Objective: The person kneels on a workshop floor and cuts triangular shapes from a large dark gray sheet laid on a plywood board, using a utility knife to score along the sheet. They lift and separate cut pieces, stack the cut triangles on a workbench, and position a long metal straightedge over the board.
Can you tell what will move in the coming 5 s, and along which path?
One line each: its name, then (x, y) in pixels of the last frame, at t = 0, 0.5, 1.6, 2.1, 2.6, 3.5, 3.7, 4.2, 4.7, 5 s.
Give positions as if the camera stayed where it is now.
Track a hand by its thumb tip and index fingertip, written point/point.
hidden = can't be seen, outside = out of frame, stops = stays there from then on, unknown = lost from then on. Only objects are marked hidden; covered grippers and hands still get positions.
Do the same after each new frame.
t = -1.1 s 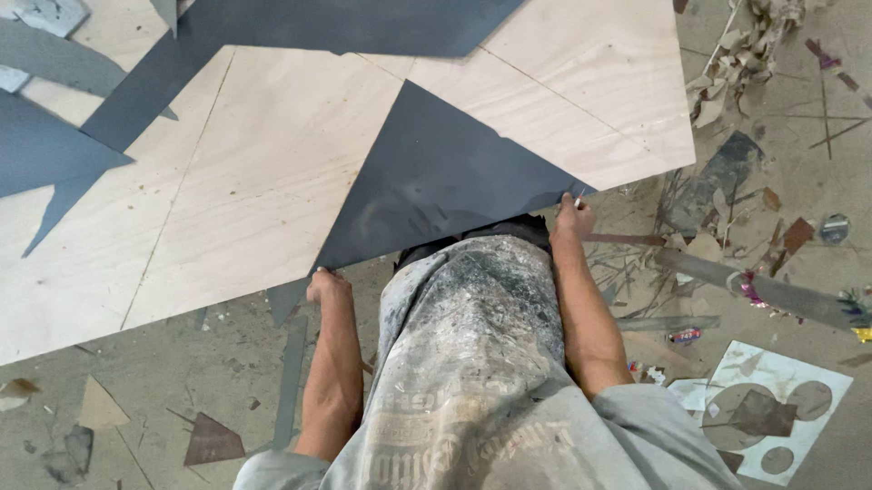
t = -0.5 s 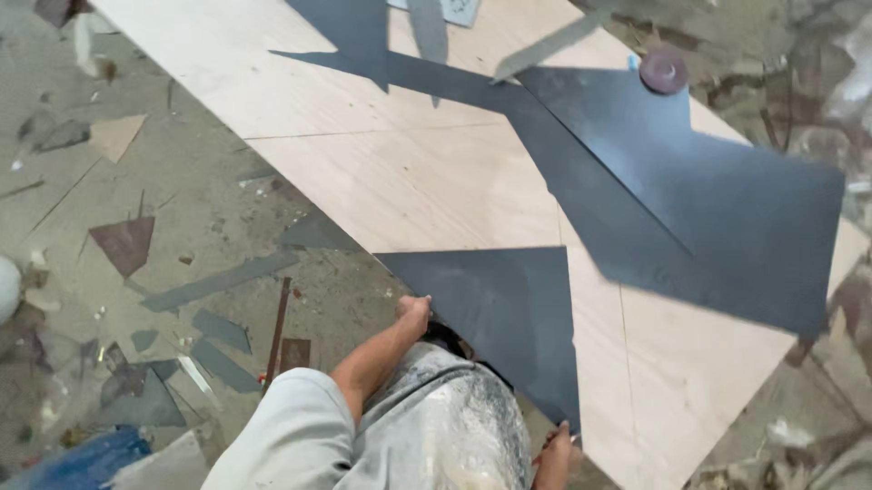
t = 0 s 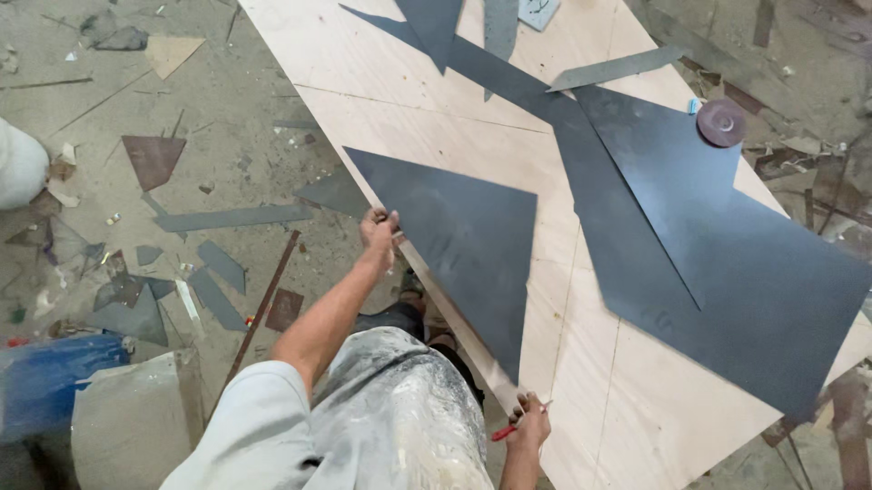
dark gray triangle with notched edge: (463, 242) (398, 138) stops
dark gray triangle: (432, 20) (432, 20) (432, 20) (435, 7) outside outside stops
long metal straightedge: (537, 11) (537, 11) (537, 11) outside outside (319, 44) (279, 54) outside (167, 25) (296, 160)
red utility knife: (515, 426) (483, 367) (426, 111) (449, 107) outside (280, 88) (247, 108) outside (193, 123) (321, 271)
left hand: (398, 205)/(393, 204) (333, 97)/(327, 98) (270, 31)/(271, 9) outside outside (164, 81)/(168, 22) (124, 118)/(128, 64) (118, 98)/(124, 102) (122, 88)/(140, 95) (236, 93)/(273, 103)
right hand: (534, 384)/(530, 386) (498, 330)/(497, 332) (416, 95)/(430, 104) (430, 98)/(464, 103) outside (306, 51)/(307, 61) (260, 74)/(260, 81) outside (172, 114)/(195, 121) (308, 256)/(319, 268)

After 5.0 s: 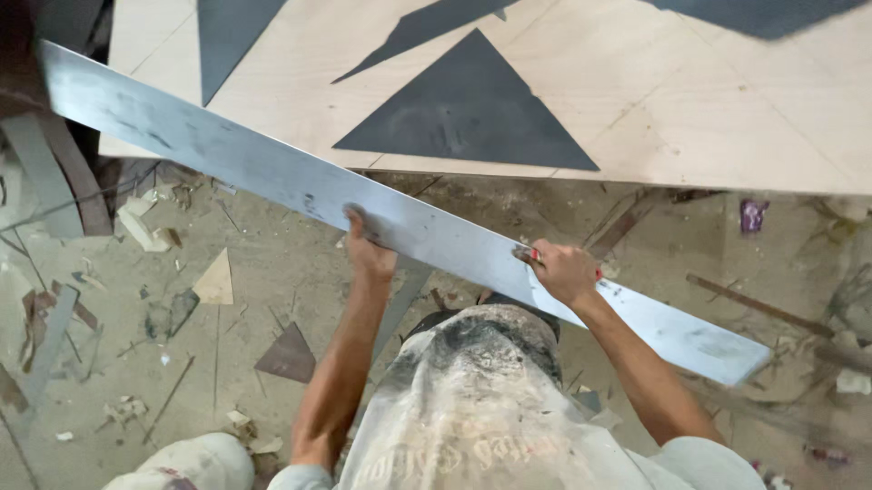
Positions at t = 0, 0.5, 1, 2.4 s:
long metal straightedge: (406, 226) (474, 189) (489, 179) (494, 148)
red utility knife: (542, 257) (621, 339) (625, 295) hidden
left hand: (345, 211)/(366, 196) (448, 177)/(465, 177) (456, 160)/(441, 164) (419, 114)/(398, 97)
right hand: (522, 257)/(536, 259) (618, 334)/(626, 344) (624, 292)/(624, 293) (623, 296)/(624, 314)

